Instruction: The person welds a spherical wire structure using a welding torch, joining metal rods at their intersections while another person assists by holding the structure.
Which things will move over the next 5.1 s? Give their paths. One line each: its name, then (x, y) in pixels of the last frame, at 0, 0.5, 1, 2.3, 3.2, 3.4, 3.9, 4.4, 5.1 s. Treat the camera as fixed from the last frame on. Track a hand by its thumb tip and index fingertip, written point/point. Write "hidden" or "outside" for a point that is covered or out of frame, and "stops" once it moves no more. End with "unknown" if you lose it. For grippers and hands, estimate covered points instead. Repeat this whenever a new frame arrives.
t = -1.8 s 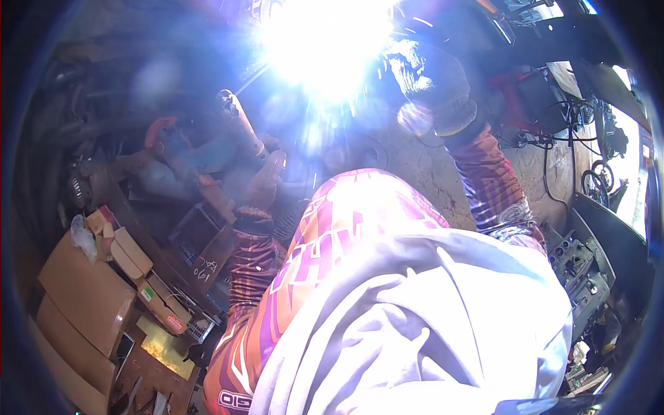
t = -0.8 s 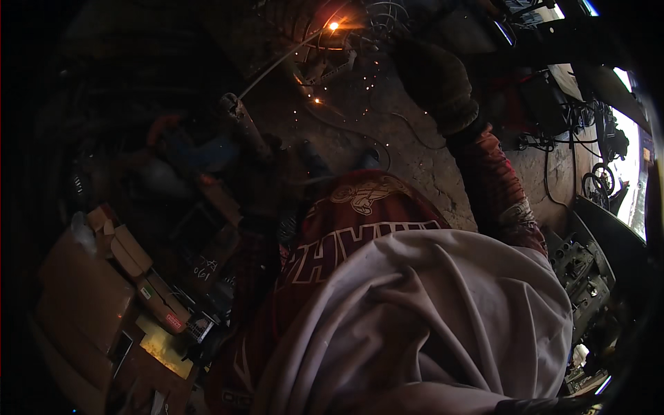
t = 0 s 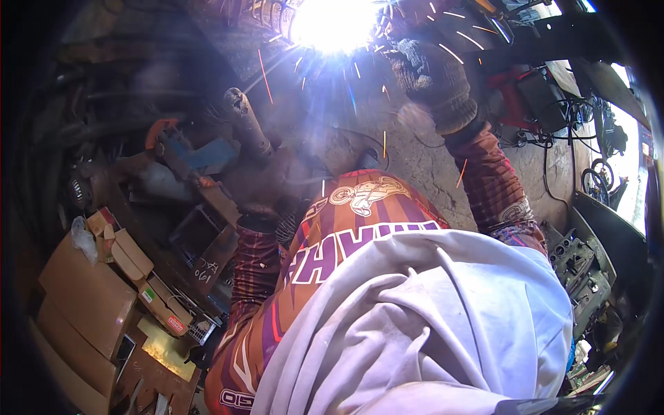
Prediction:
welding electrode holder: (250, 127) (251, 127) (239, 134) (253, 123) (231, 135) (229, 134) (241, 127) (213, 95) (198, 50)
thin metal rod: hidden hidden (356, 28) hidden (359, 30) (362, 30) (281, 104) (253, 114) (227, 85)
rounded wire cage: (316, 19) (316, 19) (316, 19) (316, 19) (316, 19) (316, 19) (316, 19) (316, 19) (336, 9)
left hand: (285, 153)/(270, 134) (293, 153)/(277, 137) (280, 153)/(265, 143) (295, 154)/(287, 138) (275, 157)/(262, 141) (275, 155)/(264, 140) (288, 147)/(278, 119) (252, 111)/(242, 93) (223, 79)/(224, 57)
right hand: (396, 59)/(399, 47) (411, 58)/(412, 50) (396, 60)/(386, 43) (399, 57)/(399, 44) (390, 57)/(387, 39) (389, 56)/(389, 37) (324, 128)/(319, 108) (308, 96)/(315, 82) (316, 60)/(318, 43)

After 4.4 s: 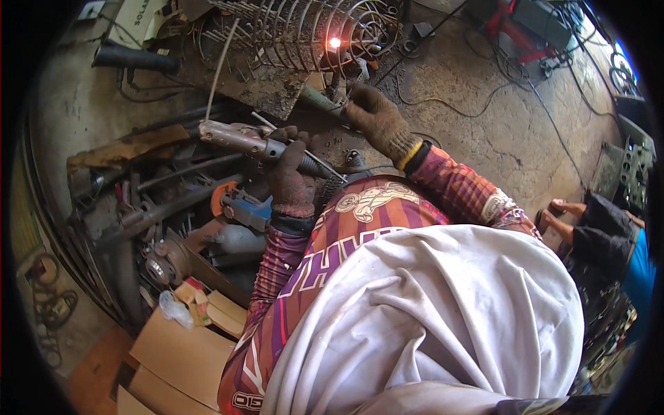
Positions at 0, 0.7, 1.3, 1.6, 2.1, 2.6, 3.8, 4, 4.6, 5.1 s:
welding electrode holder: (257, 145) (224, 112) (217, 107) (216, 110) (220, 108) (221, 115) (222, 122) (244, 114) (341, 132) (344, 130)
thin metal rod: (301, 148) (266, 132) (261, 127) (260, 131) (265, 131) (265, 135) (266, 138) (295, 129) (393, 122) (403, 123)
left hand: (299, 146)/(283, 133) (260, 128)/(251, 110) (255, 123)/(248, 105) (252, 128)/(246, 108) (258, 126)/(251, 106) (255, 127)/(251, 110) (262, 131)/(251, 115) (286, 121)/(277, 104) (391, 133)/(369, 119) (394, 126)/(372, 117)
right hand: (342, 113)/(342, 99) (332, 79)/(325, 65) (336, 77)/(328, 71) (336, 78)/(331, 72) (357, 98)/(352, 100) (361, 118)/(362, 120) (328, 133)/(335, 118) (329, 157)/(330, 133) (439, 138)/(429, 126) (448, 136)/(436, 123)

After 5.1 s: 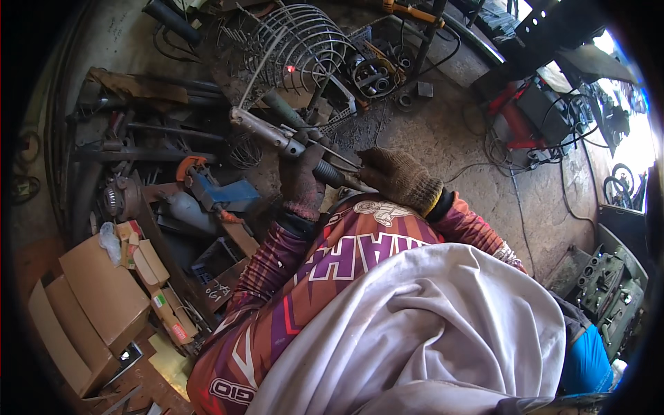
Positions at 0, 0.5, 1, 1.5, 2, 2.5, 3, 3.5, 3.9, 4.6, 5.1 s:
welding electrode holder: (278, 138) (279, 128) (283, 111) (288, 106) (287, 107) (290, 106) (278, 149) (279, 192) (280, 172) (275, 161) (277, 156)
thin metal rod: (328, 149) (337, 110) (346, 50) (333, 63) (332, 63) (329, 65) (326, 67) (323, 71) (331, 66) stops
left hand: (319, 149)/(306, 137) (322, 132)/(306, 116) (322, 98)/(307, 94) (323, 94)/(309, 92) (325, 95)/(312, 93) (326, 97)/(310, 94) (319, 137)/(302, 133) (318, 187)/(304, 183) (311, 179)/(299, 173) (301, 171)/(290, 164) (303, 168)/(295, 156)
right hand: (362, 172)/(361, 160) (370, 131)/(368, 119) (364, 74)/(357, 60) (361, 69)/(351, 57) (355, 73)/(345, 61) (356, 80)/(345, 70) (348, 76)/(342, 69) (348, 76)/(342, 68) (360, 78)/(352, 69) stops

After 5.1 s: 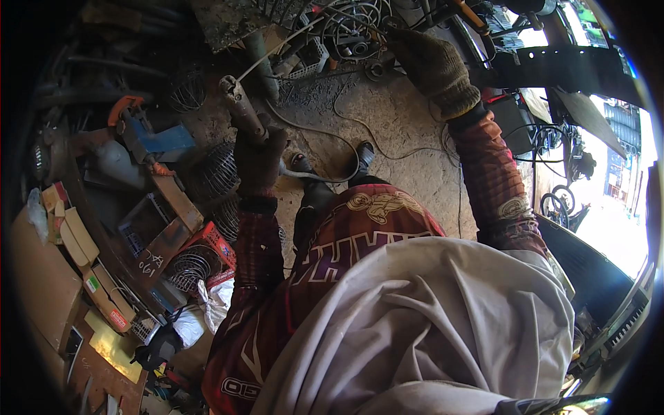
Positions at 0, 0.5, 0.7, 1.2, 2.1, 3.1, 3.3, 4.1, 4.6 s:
welding electrode holder: (245, 111) (247, 106) (246, 106) (245, 106) (245, 108) (249, 102) (248, 103) (247, 109) (190, 152)
thin metal rod: (361, 22) (374, 30) (379, 33) (375, 30) (366, 25) hidden hidden (366, 21) (361, 23)
left hand: (276, 132)/(267, 115) (282, 127)/(267, 115) (281, 129)/(265, 113) (278, 128)/(265, 114) (278, 127)/(267, 115) (279, 124)/(267, 112) (282, 122)/(266, 108) (282, 124)/(270, 114) (245, 144)/(223, 137)

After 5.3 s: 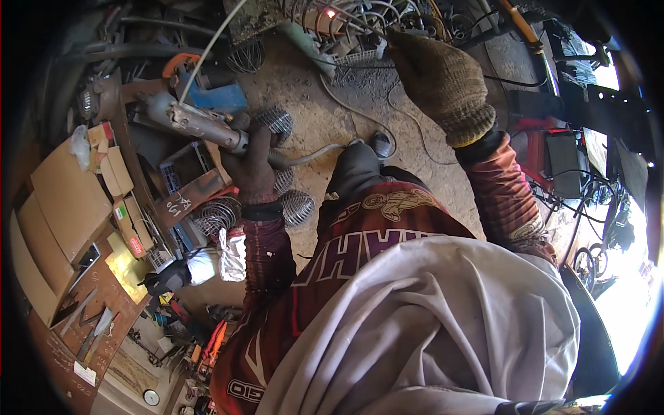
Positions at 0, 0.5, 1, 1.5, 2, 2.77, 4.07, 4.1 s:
welding electrode holder: (205, 127) (217, 123) (250, 118) (257, 93) (265, 86) hidden (266, 87) (267, 87)
thin metal rod: (365, 26) (356, 20) (362, 23) (373, 21) (377, 21) hidden (382, 21) (382, 21)
left hand: (264, 128)/(244, 116) (264, 126)/(248, 115) (285, 133)/(270, 120) (283, 114)/(274, 99) (290, 113)/(281, 96) stops
right hand: (394, 54)/(392, 34) (392, 51)/(389, 28) (394, 50)/(395, 34) (406, 54)/(407, 35) (408, 51)/(408, 34) (434, 60)/(434, 43) (416, 56)/(410, 34) (415, 56)/(410, 34)

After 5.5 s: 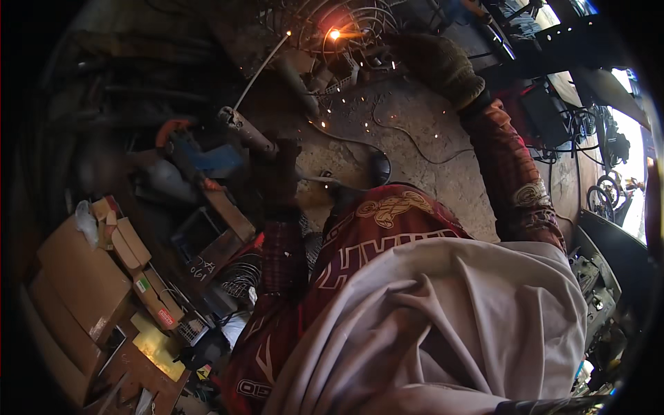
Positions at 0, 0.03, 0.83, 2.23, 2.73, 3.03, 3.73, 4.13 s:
welding electrode holder: (250, 134) (248, 134) (232, 147) (256, 166) (210, 129) (207, 113) (204, 107) (209, 96)
thin metal rod: (363, 35) (362, 35) (393, 37) (318, 185) (257, 155) (249, 143) (247, 136) (257, 121)
rounded wire cage: (332, 25) (332, 25) (332, 25) (332, 25) (321, 16) (322, 18) (324, 19) (328, 11)
left hand: (288, 141)/(270, 133) (287, 142)/(270, 134) (271, 155)/(257, 144) (299, 162)/(284, 154) (249, 137)/(236, 124) (244, 125)/(233, 112) (240, 118)/(232, 105) (250, 108)/(237, 94)
right hand: (399, 54)/(388, 37) (398, 54)/(388, 37) (424, 65)/(423, 55) (349, 91)/(343, 87) (338, 55)/(330, 57) (342, 54)/(333, 56) (355, 66)/(346, 64) (345, 98)/(336, 101)

